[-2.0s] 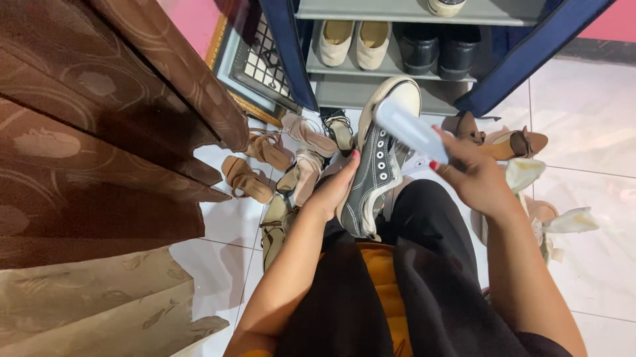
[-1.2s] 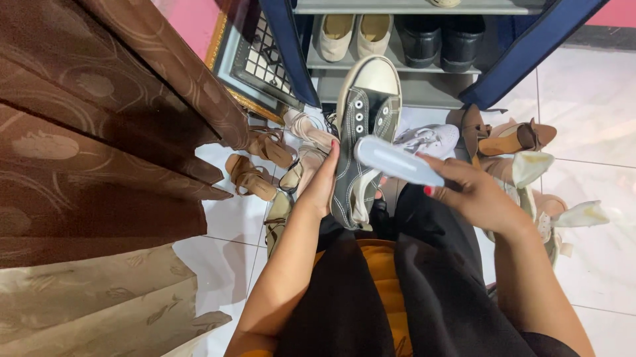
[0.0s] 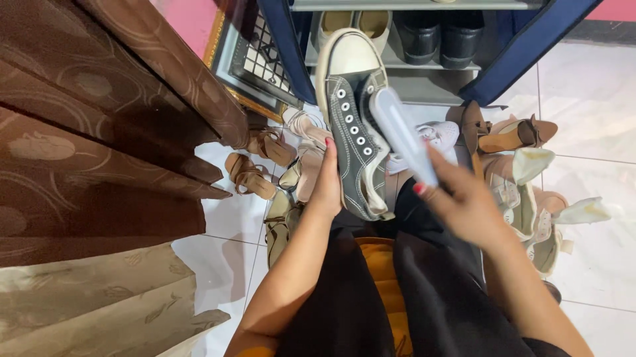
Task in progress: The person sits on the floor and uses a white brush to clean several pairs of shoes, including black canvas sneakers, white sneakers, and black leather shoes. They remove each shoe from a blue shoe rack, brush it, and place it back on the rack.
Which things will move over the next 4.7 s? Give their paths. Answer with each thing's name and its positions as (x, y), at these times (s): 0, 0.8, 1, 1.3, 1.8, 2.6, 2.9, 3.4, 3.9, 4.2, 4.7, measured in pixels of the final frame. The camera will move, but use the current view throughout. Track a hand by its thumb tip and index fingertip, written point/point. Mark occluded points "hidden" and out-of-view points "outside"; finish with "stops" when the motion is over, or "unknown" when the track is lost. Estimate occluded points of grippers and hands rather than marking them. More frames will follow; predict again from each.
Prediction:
white shoe brush: (403, 137) (360, 157) (360, 155) (364, 153) (372, 159) (370, 178) (349, 194) (354, 184) (334, 169) (342, 150) (347, 128)
black canvas sneaker: (356, 127) (286, 105) (277, 104) (271, 99) (252, 103) (293, 108) (305, 117) (267, 97) (285, 96) (275, 91) (284, 92)
left hand: (327, 138)/(366, 136) (267, 135)/(292, 114) (261, 136)/(285, 111) (254, 131)/(284, 101) (232, 127)/(277, 92) (260, 114)/(316, 103) (269, 116)/(326, 107) (255, 126)/(301, 101) (270, 128)/(308, 109) (277, 130)/(304, 109) (310, 145)/(295, 116)
right hand: (422, 186)/(430, 143) (385, 204)/(384, 161) (383, 203)/(385, 160) (387, 199)/(396, 156) (386, 207)/(393, 168) (414, 180)/(396, 159) (398, 186)/(378, 172) (392, 203)/(385, 170) (374, 199)/(364, 171) (374, 195)/(371, 159) (365, 189)/(371, 144)

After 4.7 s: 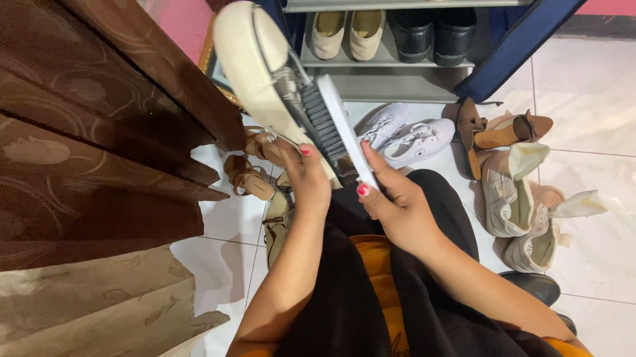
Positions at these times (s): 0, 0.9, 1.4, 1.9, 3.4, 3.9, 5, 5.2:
white shoe brush: (341, 131) (367, 93) (349, 172) (334, 202) (388, 140) (420, 84) (423, 76) (397, 90)
black canvas sneaker: (278, 97) (319, 100) (279, 94) (292, 110) (339, 150) (348, 153) (356, 136) (353, 134)
left hand: (305, 149)/(290, 121) (333, 157)/(321, 116) (270, 124)/(314, 108) (265, 123)/(324, 114) (301, 131)/(354, 138) (312, 142)/(363, 157) (358, 177)/(340, 134) (360, 169)/(342, 135)
right hand: (361, 191)/(365, 146) (370, 171)/(384, 118) (391, 196)/(381, 164) (394, 199)/(362, 189) (425, 168)/(411, 146) (444, 143)/(447, 101) (464, 133)/(467, 77) (447, 143)/(440, 91)

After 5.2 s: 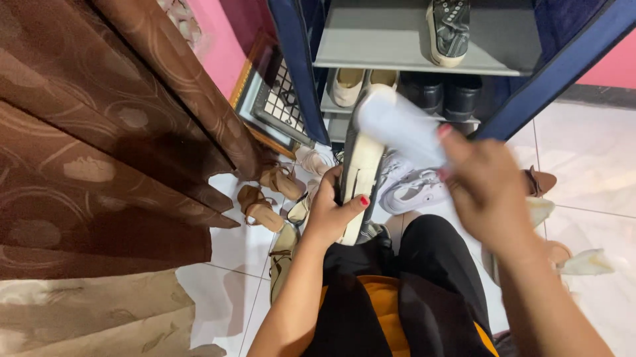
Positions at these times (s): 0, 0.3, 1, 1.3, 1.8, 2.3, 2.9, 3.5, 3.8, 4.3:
white shoe brush: (405, 133) (364, 175) (330, 247) (340, 265) (337, 277) (357, 259) (396, 187) (416, 136) (396, 188) (400, 187)
black canvas sneaker: (362, 169) (350, 156) (294, 163) (316, 166) (332, 178) (343, 208) (326, 207) (338, 198) (352, 190) (356, 192)
left hand: (367, 201)/(351, 170) (348, 196)/(344, 168) (284, 169)/(323, 161) (307, 181)/(343, 160) (314, 186)/(345, 177) (318, 203)/(328, 192) (306, 204)/(328, 208) (317, 200)/(338, 203) (351, 196)/(358, 189) (358, 194)/(356, 186)
right hand: (447, 182)/(442, 137) (412, 201)/(397, 171) (372, 246)/(354, 235) (372, 253)/(358, 254) (366, 264)/(361, 265) (388, 246)/(371, 250) (427, 205)/(416, 184) (426, 182)/(432, 147) (394, 201)/(390, 195) (393, 197)/(385, 195)

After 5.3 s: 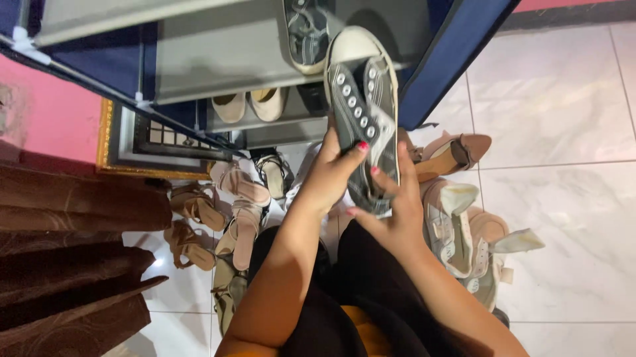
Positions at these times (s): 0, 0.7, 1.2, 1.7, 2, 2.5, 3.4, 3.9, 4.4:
black canvas sneaker: (364, 119) (364, 31) (357, 9) (354, 21) (334, 36) stops
left hand: (365, 146)/(354, 114) (374, 124)/(344, 80) (405, 81)/(354, 46) (391, 81)/(348, 45) (382, 109)/(354, 69) (320, 175)/(311, 161) (298, 190)/(307, 186) (317, 200)/(316, 200) (318, 200)/(315, 195)
right hand: (347, 210)/(376, 166) (354, 113)/(381, 61) (353, 57)/(372, 31) (355, 57)/(376, 24) (351, 81)/(377, 45) (319, 180)/(325, 178) (316, 193)/(323, 198) (320, 191)/(319, 197) (326, 192)/(324, 195)

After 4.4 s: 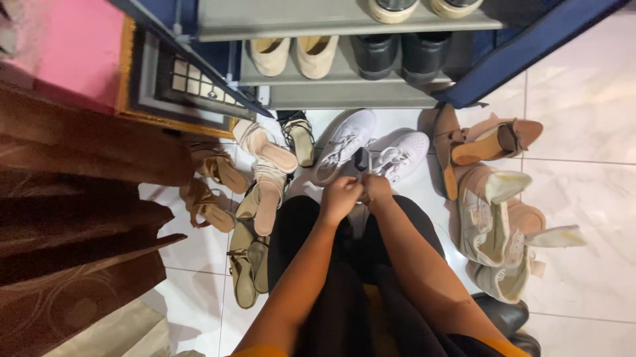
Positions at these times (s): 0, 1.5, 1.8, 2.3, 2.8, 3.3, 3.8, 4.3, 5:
white shoe brush: (363, 165) (379, 176) (426, 180) (377, 249) (431, 230) (425, 246) (419, 306) (379, 299) (431, 256)
white sneaker with star logo: (399, 158) (366, 187) (374, 182) (356, 178) (358, 207) (339, 248) (323, 340) (335, 355) (336, 310)
left hand: (360, 186)/(354, 180) (343, 198)/(350, 198) (329, 199)/(346, 198) (300, 223)/(329, 210) (295, 255)/(308, 214) (286, 290)/(268, 248) (285, 351)/(254, 340) outside (291, 321)/(270, 312)
right hand: (362, 177)/(359, 180) (393, 204)/(384, 188) (425, 218)/(439, 193) (413, 275)/(411, 256) (444, 269)/(460, 247) (441, 283)/(466, 259) (459, 350)/(485, 318) (426, 349)/(420, 303) (455, 320)/(458, 265)

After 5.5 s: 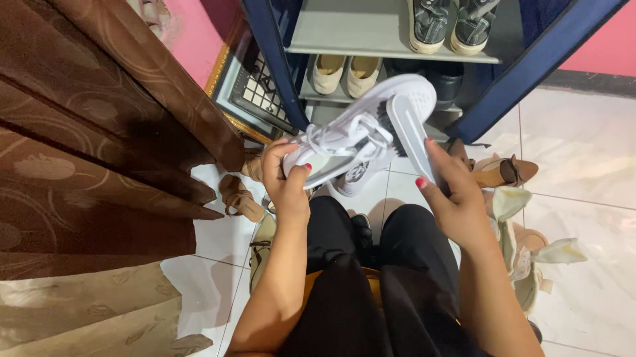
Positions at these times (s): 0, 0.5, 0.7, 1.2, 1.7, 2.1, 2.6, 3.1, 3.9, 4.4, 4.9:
white shoe brush: (411, 139) (375, 148) (387, 134) (404, 154) (397, 159) (401, 158) (414, 122) (436, 99) (461, 128) (443, 131) (391, 157)
white sneaker with star logo: (358, 134) (375, 95) (337, 82) (319, 87) (359, 106) (364, 115) (371, 130) (392, 121) (397, 123) (390, 136) (353, 169)
left hand: (303, 169)/(295, 149) (305, 158)/(319, 139) (311, 155)/(342, 144) (325, 154)/(343, 141) (318, 181)/(347, 176) (325, 178)/(345, 172) (326, 193)/(343, 190) (351, 188)/(364, 174) (356, 183)/(361, 182) (403, 212)/(388, 152) (367, 168)/(363, 165)
right hand: (423, 176)/(435, 139) (404, 181)/(406, 145) (406, 181)/(405, 143) (403, 198)/(413, 167) (415, 210)/(418, 170) (419, 202)/(422, 158) (428, 170)/(442, 126) (466, 151)/(478, 104) (416, 191)/(454, 133) (431, 167)/(436, 136) (410, 191)/(431, 149)

